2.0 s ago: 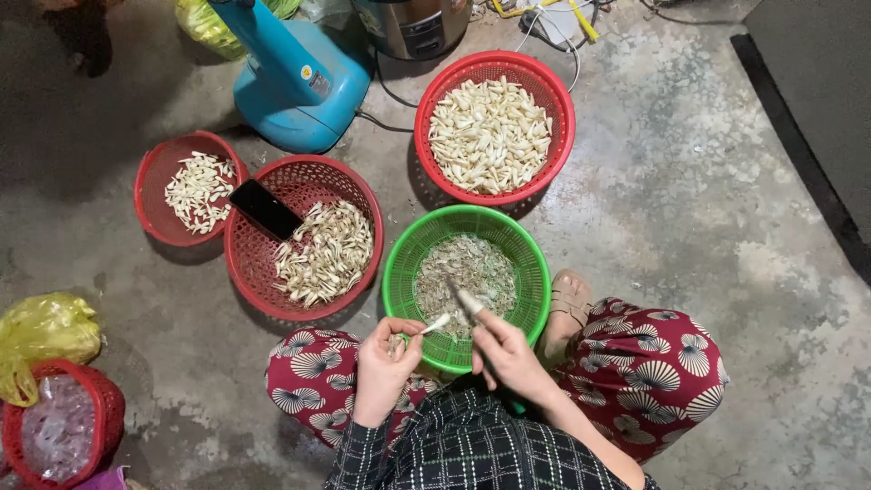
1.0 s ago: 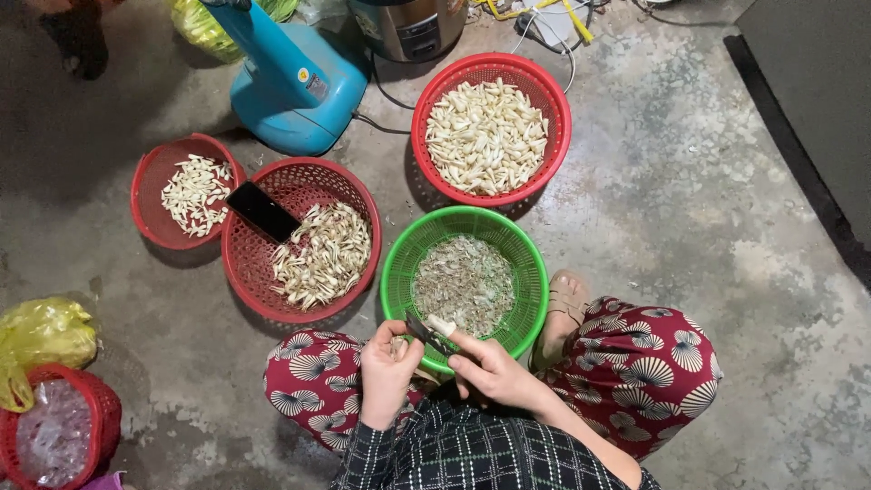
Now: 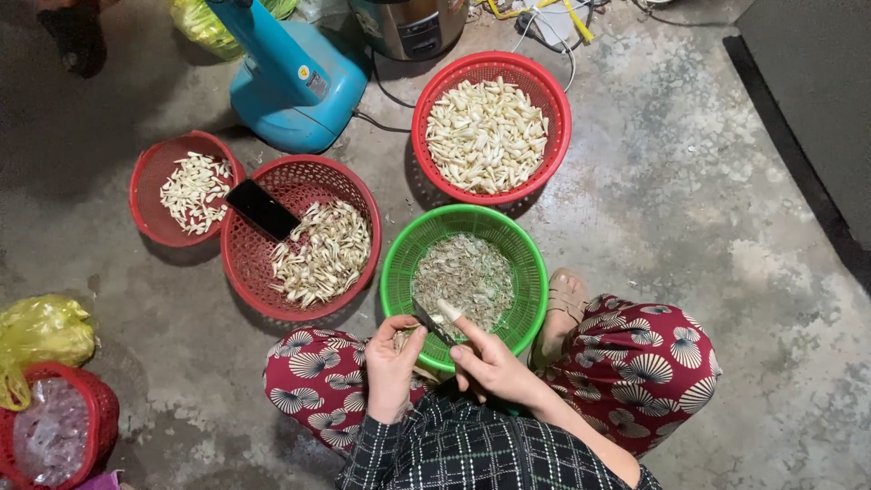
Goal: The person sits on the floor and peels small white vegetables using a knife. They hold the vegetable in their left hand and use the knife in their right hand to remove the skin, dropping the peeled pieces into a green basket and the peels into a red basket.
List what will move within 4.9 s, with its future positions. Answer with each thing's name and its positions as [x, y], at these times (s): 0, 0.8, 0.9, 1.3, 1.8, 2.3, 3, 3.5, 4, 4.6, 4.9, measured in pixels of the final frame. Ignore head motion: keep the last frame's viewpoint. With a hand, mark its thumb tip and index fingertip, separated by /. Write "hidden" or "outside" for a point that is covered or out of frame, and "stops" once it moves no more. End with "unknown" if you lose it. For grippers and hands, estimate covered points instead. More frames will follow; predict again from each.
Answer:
green-handled knife: [455, 348] [479, 352] [464, 354] [453, 352] [453, 350] [454, 339] [460, 346] [456, 341] [472, 342] [485, 351] [515, 378]
small white bulb: [434, 320] [429, 320] [432, 321] [436, 319] [439, 315] [432, 325] [434, 313] [426, 315] [419, 306] hidden hidden
left hand: [423, 334]/[418, 322] [419, 333]/[413, 321] [419, 334]/[413, 321] [415, 332]/[415, 321] [421, 332]/[413, 325] [425, 332]/[420, 323] [420, 330]/[415, 317] [419, 332]/[415, 319] [414, 321]/[407, 306] [453, 337]/[460, 334] [484, 367]/[491, 361]
right hand: [453, 350]/[443, 303] [469, 332]/[462, 285] [456, 352]/[449, 297] [451, 357]/[447, 300] [452, 356]/[456, 292] [461, 349]/[444, 311] [456, 341]/[448, 295] [455, 347]/[448, 299] [466, 332]/[452, 291] [492, 367]/[483, 317] [519, 396]/[514, 343]

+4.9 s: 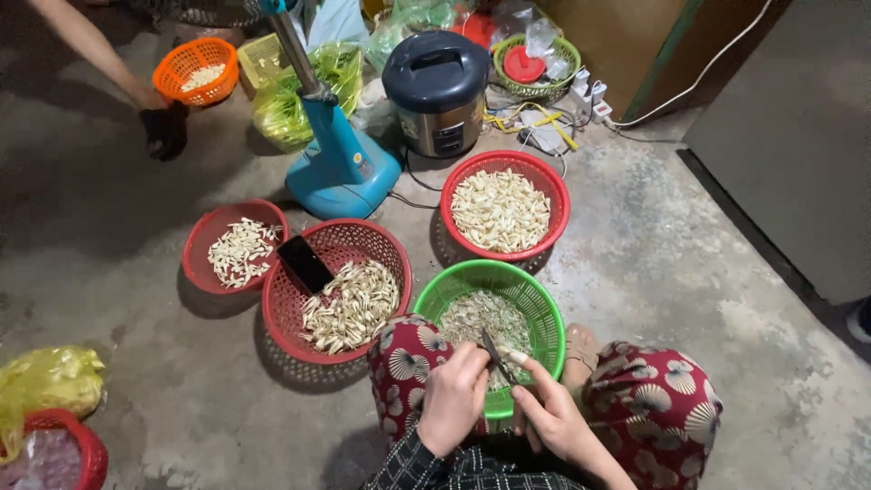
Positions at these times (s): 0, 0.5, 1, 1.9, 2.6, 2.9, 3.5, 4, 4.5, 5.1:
green-handled knife: [510, 378] [515, 355] [459, 307] [437, 309] stops
small white bulb: hidden hidden hidden [399, 306] [397, 311] [397, 311] [404, 311] [422, 294] [424, 292] [429, 297]
left hand: [483, 366]/[489, 357] [291, 293]/[289, 287] [272, 281]/[268, 270] [415, 310]/[410, 294] [414, 315]/[407, 299] [414, 315]/[408, 300] [422, 316]/[416, 304] [411, 307]/[417, 288] [415, 307]/[421, 301] [412, 314]/[406, 305]
right hand: [515, 392]/[506, 349] [517, 351]/[505, 323] [454, 307]/[438, 279] [446, 314]/[428, 286] [447, 317]/[429, 289] [447, 316]/[429, 289] [451, 313]/[434, 293] [441, 318]/[436, 269] stops

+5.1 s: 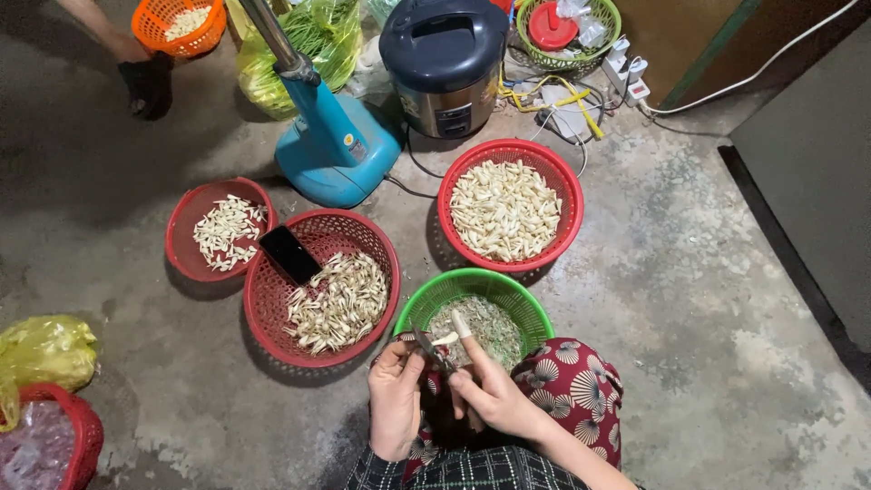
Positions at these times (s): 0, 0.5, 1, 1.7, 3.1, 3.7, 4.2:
green-handled knife: [444, 365] [455, 373] [452, 366] [463, 362] [467, 361] [452, 362] [459, 360]
small white bulb: [442, 340] [443, 345] [428, 349] stops
right hand: [451, 375]/[455, 312] [460, 373]/[452, 322] [458, 377]/[439, 331] [464, 366]/[450, 326] [468, 363]/[452, 322] [458, 373]/[442, 335] [464, 367]/[450, 324]

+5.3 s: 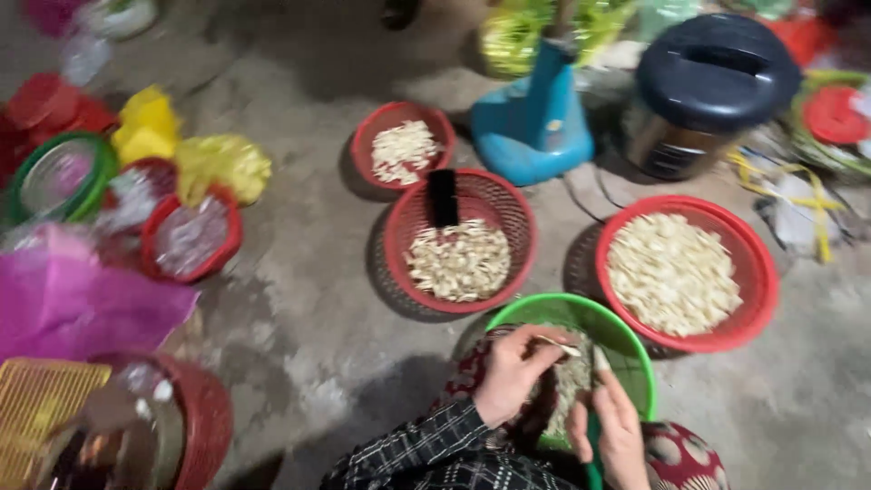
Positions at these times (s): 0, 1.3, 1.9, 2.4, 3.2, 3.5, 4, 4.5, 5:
green-handled knife: [595, 397] [608, 366] [616, 362] [575, 352] [613, 416] [564, 422] [588, 414] stops
small white bulb: hidden hidden hidden hidden [574, 366] [550, 335] [552, 359] [545, 366] [542, 371]
left hand: [558, 353]/[563, 343] [415, 195]/[415, 188] [441, 235]/[440, 233] [487, 283]/[492, 273] [567, 368]/[579, 363] [540, 334]/[552, 330] [539, 365]/[550, 353] [552, 390]/[551, 363] [552, 390]/[553, 366]
right hand: [602, 393]/[593, 363] [615, 359]/[633, 325] [611, 372]/[629, 341] [577, 355]/[568, 315] [620, 416]/[605, 369] [568, 439]/[551, 385] [595, 422]/[593, 364] [591, 426]/[590, 370] [596, 424]/[589, 374]

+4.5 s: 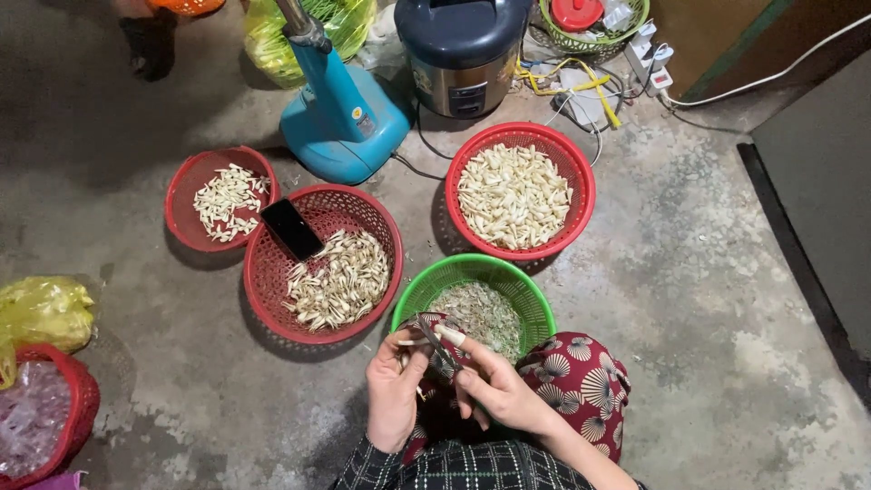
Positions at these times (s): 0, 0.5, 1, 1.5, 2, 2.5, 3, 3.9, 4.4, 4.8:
green-handled knife: [452, 363] [453, 361] [452, 361] [459, 369] [470, 364] [452, 363] [470, 360] [477, 356] [446, 366] [459, 365]
small white bulb: [411, 343] [411, 348] [413, 349] [423, 336] [425, 338] [438, 340] [439, 339] stops
left hand: [426, 360]/[414, 337] [428, 359]/[418, 339] [431, 360]/[423, 341] [430, 352]/[424, 335] [427, 348]/[428, 337] [423, 351]/[425, 339] [434, 351]/[442, 335] [426, 348]/[431, 344] [425, 351]/[428, 355] [426, 348]/[426, 341]
right hand: [459, 374]/[442, 326] [461, 370]/[443, 329] [463, 368]/[447, 334] [461, 369]/[450, 316] [472, 351]/[450, 317] [464, 371]/[445, 324] [473, 351]/[453, 314] [476, 346]/[461, 306] [453, 373]/[453, 312] [465, 368]/[456, 313]

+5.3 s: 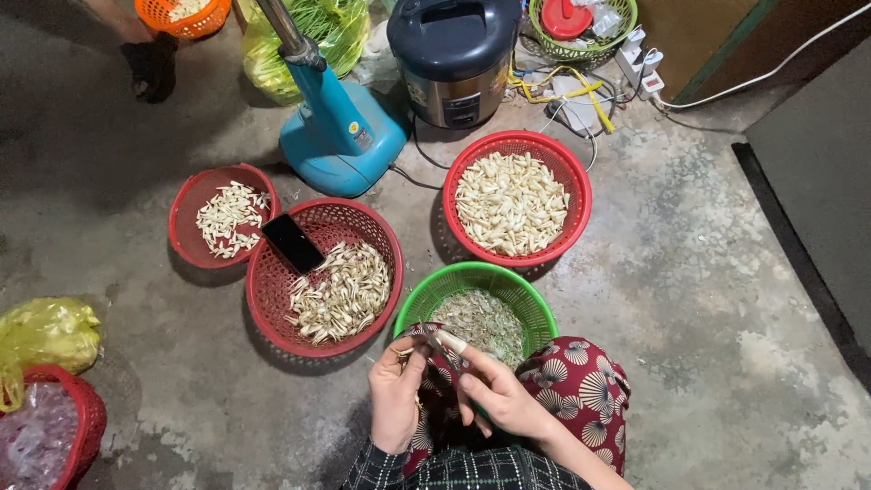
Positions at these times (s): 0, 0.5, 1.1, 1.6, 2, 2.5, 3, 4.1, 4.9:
left hand: [425, 357]/[421, 340] [427, 363]/[422, 348] [428, 359]/[422, 346] [427, 357]/[426, 343] [421, 349]/[430, 337] [409, 348]/[420, 340] [424, 357]/[431, 348] [433, 375]/[438, 361] [393, 326]/[384, 280]

